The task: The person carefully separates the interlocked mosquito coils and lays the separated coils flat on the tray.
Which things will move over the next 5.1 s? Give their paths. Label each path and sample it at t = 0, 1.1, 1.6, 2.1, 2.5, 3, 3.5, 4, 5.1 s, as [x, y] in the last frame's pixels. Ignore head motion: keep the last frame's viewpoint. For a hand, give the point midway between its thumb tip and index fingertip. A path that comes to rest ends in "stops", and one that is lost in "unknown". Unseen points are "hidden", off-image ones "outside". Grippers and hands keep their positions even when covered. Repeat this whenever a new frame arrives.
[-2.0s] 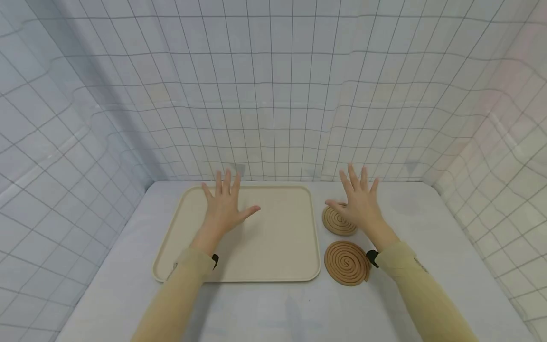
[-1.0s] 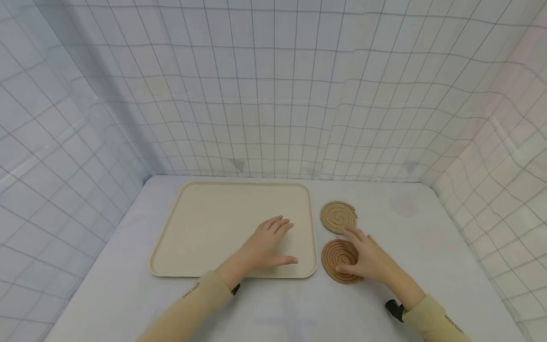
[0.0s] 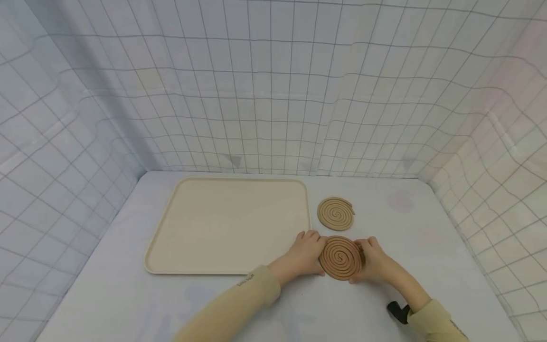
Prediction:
brown spiral mosquito coil: [340, 257] [337, 245] [313, 223] [295, 221] [288, 224] [288, 235] [280, 227] [285, 237] [287, 242]
brown spiral mosquito coil: [341, 257] [337, 245] [314, 223] [296, 221] [289, 224] [290, 235] [281, 227] [287, 238] [290, 243]
left hand: [317, 257] [316, 236] [300, 219] [284, 215] [277, 217] [281, 225] [268, 216] [277, 225] [278, 232]
right hand: [343, 262] [337, 238] [313, 223] [295, 226] [298, 223] [295, 222] [289, 227] [290, 225] [286, 228]

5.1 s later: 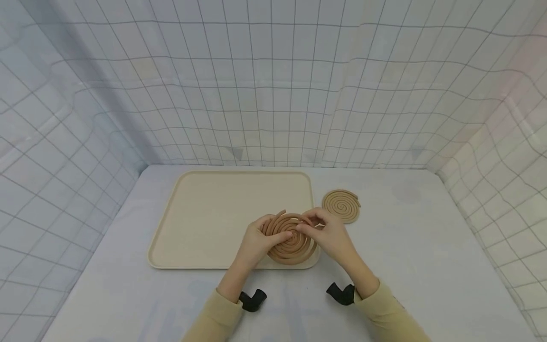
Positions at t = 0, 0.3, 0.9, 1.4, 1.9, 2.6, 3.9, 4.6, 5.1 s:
brown spiral mosquito coil: [291, 237] [285, 229] [287, 234] [285, 232] [283, 230] [281, 245] [281, 254] [283, 252] [282, 245]
brown spiral mosquito coil: [293, 238] [289, 230] [290, 234] [290, 233] [287, 232] [285, 247] [289, 253] [288, 250] [286, 240]
left hand: [281, 227] [273, 219] [277, 220] [276, 226] [271, 221] [273, 223] [275, 240] [271, 239] [264, 230]
right hand: [290, 223] [290, 221] [288, 222] [288, 222] [284, 224] [279, 238] [284, 246] [286, 240] [286, 237]

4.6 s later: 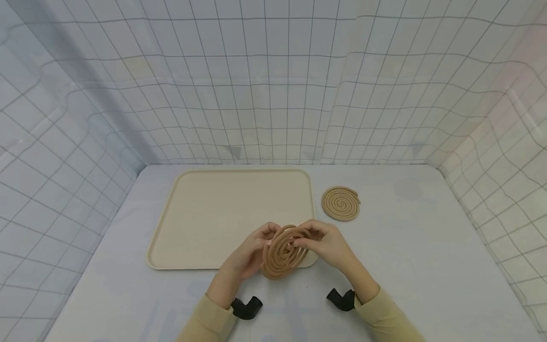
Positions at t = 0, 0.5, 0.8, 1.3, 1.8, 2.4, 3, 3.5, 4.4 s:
brown spiral mosquito coil: [282, 252] [281, 244] [281, 242] [281, 242] [279, 250] [276, 248] [266, 239] [251, 240] [253, 243]
brown spiral mosquito coil: [287, 250] [285, 239] [284, 239] [284, 238] [283, 246] [286, 250] [288, 243] [289, 240] [293, 231]
left hand: [270, 239] [263, 230] [262, 231] [260, 230] [262, 230] [258, 229] [245, 228] [234, 225] [237, 240]
right hand: [285, 239] [285, 236] [285, 236] [285, 236] [284, 242] [286, 242] [288, 238] [288, 236] [293, 228]

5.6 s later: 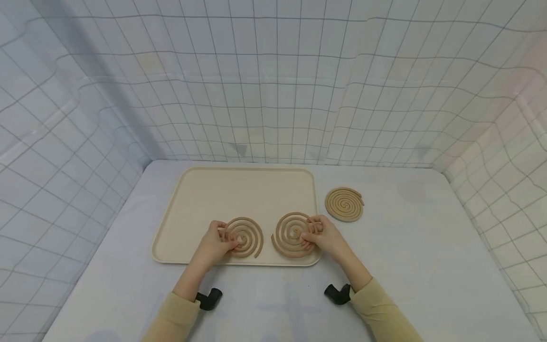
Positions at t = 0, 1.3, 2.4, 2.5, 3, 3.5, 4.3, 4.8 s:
tan interlocked double mosquito coil: [344, 204] [344, 204] [344, 204] [344, 205] [343, 206] [343, 205] [325, 197] [307, 199]
left hand: [223, 234] [216, 239] [225, 222] [245, 218] [326, 223] [328, 216] [300, 194] [285, 193]
right hand: [296, 227] [295, 233] [328, 203] [337, 196] [340, 193] [348, 193] [337, 201] [317, 211]

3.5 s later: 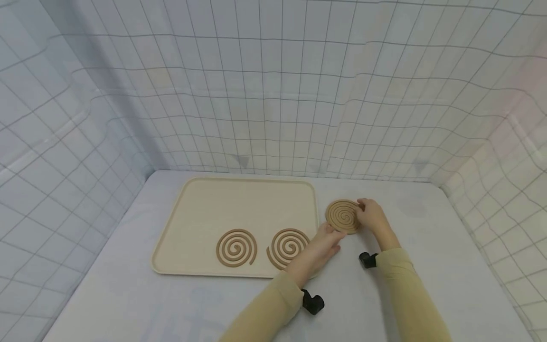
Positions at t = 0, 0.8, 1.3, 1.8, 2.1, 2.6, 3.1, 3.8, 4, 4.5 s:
tan interlocked double mosquito coil: [344, 217] [326, 208] [309, 210] [299, 215] [300, 223] [296, 227] [295, 233] [290, 227] [292, 227] [292, 239]
left hand: [329, 227] [301, 205] [287, 203] [288, 211] [291, 220] [289, 221] [288, 231] [278, 226] [279, 227] [280, 230]
right hand: [348, 204] [338, 212] [319, 221] [307, 229] [310, 223] [306, 227] [301, 229] [290, 234] [292, 234] [295, 237]

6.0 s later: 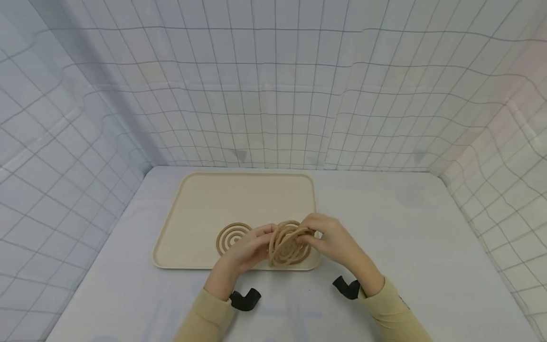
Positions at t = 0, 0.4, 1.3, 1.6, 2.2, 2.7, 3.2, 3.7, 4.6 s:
tan interlocked double mosquito coil: [290, 243] [289, 247] [283, 254] [283, 258] [283, 252] [280, 251] [283, 259] [283, 254] [291, 235]
left hand: [274, 236] [271, 239] [273, 238] [272, 246] [268, 241] [262, 243] [267, 245] [266, 243] [278, 245]
right hand: [288, 239] [287, 239] [285, 244] [284, 246] [288, 244] [285, 243] [282, 246] [285, 241] [293, 222]

